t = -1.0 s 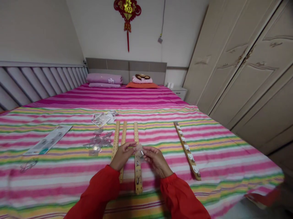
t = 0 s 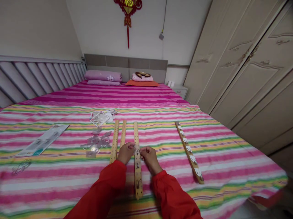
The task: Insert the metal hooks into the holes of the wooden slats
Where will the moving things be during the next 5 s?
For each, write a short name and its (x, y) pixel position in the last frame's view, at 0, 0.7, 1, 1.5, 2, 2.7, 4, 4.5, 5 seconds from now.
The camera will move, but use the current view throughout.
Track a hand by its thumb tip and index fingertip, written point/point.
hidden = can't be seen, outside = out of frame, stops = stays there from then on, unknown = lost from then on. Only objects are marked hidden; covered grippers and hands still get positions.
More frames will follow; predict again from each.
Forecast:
metal hook with clear pad: hidden hidden hidden hidden hidden (109, 156) (137, 153) stops
left hand: (136, 149)/(136, 145) (135, 151)/(137, 146) (136, 153)/(139, 151) (126, 152)/(129, 146) unknown
right hand: (140, 150)/(141, 151) (139, 151)/(137, 146) (138, 153)/(135, 147) (140, 153)/(138, 146) (140, 152)/(139, 149) (144, 150)/(143, 151) (142, 155)/(142, 155) (140, 150)/(141, 152) (141, 149)/(140, 147)

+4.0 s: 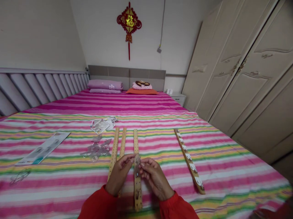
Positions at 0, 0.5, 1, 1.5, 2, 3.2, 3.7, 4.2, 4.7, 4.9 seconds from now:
perforated wooden slat: (137, 166) (137, 166) (137, 166) (137, 166) (137, 166) (137, 166) (137, 166) (136, 162) (136, 179) (135, 192)
metal hook with clear pad: (137, 160) (137, 160) (137, 160) (137, 160) (137, 160) (137, 160) (137, 160) (137, 161) (137, 172) (138, 181)
metal hook with clear pad: (137, 161) (137, 158) (138, 159) (139, 153) (137, 148) (137, 150) (136, 150) (136, 149) (137, 158) (138, 166)
left hand: (134, 159)/(136, 156) (138, 161)/(137, 159) (138, 158)/(139, 157) (138, 152)/(137, 149) (138, 145)/(136, 145) (134, 148)/(134, 147) (135, 149)/(137, 146) (135, 151)/(137, 145) (139, 155)/(139, 156) (139, 164)/(140, 166)
right hand: (142, 163)/(142, 163) (140, 158)/(140, 160) (141, 157)/(140, 154) (143, 155)/(143, 155) (139, 147)/(140, 148) (138, 149)/(140, 148) (137, 149)/(136, 145) (138, 149)/(136, 144) (138, 157)/(135, 150) (139, 165)/(136, 157)

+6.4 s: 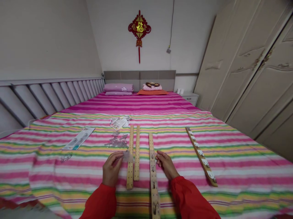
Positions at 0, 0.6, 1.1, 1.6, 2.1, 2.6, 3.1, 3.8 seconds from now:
metal hook with clear pad: (127, 156) (131, 154) (130, 159) (125, 157) (128, 165) (143, 174) (151, 152) (152, 145)
left hand: (122, 158)/(123, 157) (124, 156)/(122, 154) (122, 161)/(121, 159) (117, 162)/(115, 162) (122, 169)/(121, 168) (139, 174)/(138, 173) (148, 149)/(147, 150) (152, 145)/(150, 145)
right hand: (157, 154)/(157, 152) (137, 152)/(135, 146) (131, 157)/(132, 155) (126, 152)/(128, 151) (131, 154)/(129, 158) (145, 171)/(143, 168) (155, 153)/(155, 150) (155, 145)/(156, 146)

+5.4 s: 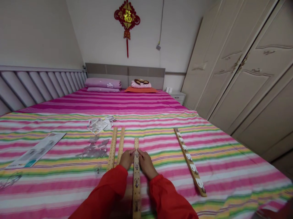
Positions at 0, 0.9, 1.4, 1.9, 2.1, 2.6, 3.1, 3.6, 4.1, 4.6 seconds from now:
metal hook with clear pad: (98, 170) (98, 170) (98, 170) (98, 167) (109, 165) (125, 163) (131, 160) (134, 156) (137, 142) (137, 143)
left hand: (136, 154)/(137, 151) (135, 154)/(135, 147) (94, 172)/(99, 167) (99, 166)/(99, 164) (107, 162)/(106, 161) (122, 162)/(123, 158) (132, 162)/(129, 159) (134, 155)/(132, 155) (138, 142)/(135, 142) (137, 143)/(135, 144)
right hand: (139, 155)/(136, 149) (140, 153)/(140, 148) (141, 153)/(140, 150) (142, 153)/(142, 151) (143, 152)/(142, 152) (134, 164)/(136, 157) (134, 164)/(134, 165) (137, 157)/(137, 162) (140, 142)/(141, 145) (139, 144)/(139, 147)

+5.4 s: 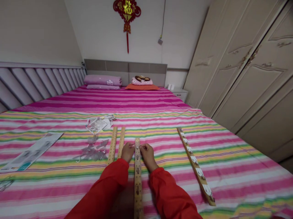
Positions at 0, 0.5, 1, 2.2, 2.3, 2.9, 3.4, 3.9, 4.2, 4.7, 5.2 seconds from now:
metal hook with clear pad: hidden hidden hidden hidden hidden (89, 161) (78, 158) (78, 155) (98, 150) (131, 148) (138, 143)
left hand: (137, 146)/(135, 145) (137, 147)/(138, 145) (138, 147)/(138, 142) (88, 164)/(89, 160) (90, 163)/(91, 157) (92, 163)/(92, 161) (72, 163)/(74, 158) (73, 159)/(73, 159) (96, 155)/(95, 152) (129, 152)/(128, 152) (141, 146)/(137, 147)
right hand: (140, 146)/(140, 147) (140, 147)/(137, 143) (139, 145)/(136, 141) (144, 157)/(143, 152) (144, 157)/(143, 152) (144, 158)/(142, 154) (144, 158)/(142, 154) (145, 158)/(143, 154) (146, 156)/(144, 155) (143, 153)/(142, 155) (142, 140)/(142, 143)

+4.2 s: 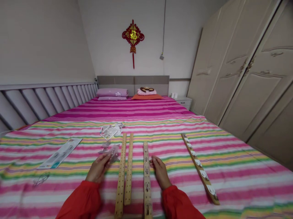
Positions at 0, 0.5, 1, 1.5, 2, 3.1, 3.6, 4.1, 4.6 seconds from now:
metal hook with clear pad: (114, 151) (141, 150) (147, 146) (146, 140) stops
left hand: (112, 155)/(111, 153) (139, 154)/(138, 153) (149, 148)/(146, 149) (146, 142)/(144, 144) (144, 140)/(143, 143) (146, 141)/(144, 142) (146, 142)/(145, 143) (146, 141)/(144, 141) (145, 138)/(144, 139)
right hand: (154, 158)/(151, 158) (151, 154)/(150, 157) (150, 143)/(150, 146) (149, 138)/(149, 139) (148, 138)/(148, 138) (146, 139)/(147, 134) (148, 140)/(146, 138) (150, 139)/(147, 135) (148, 139)/(146, 137)

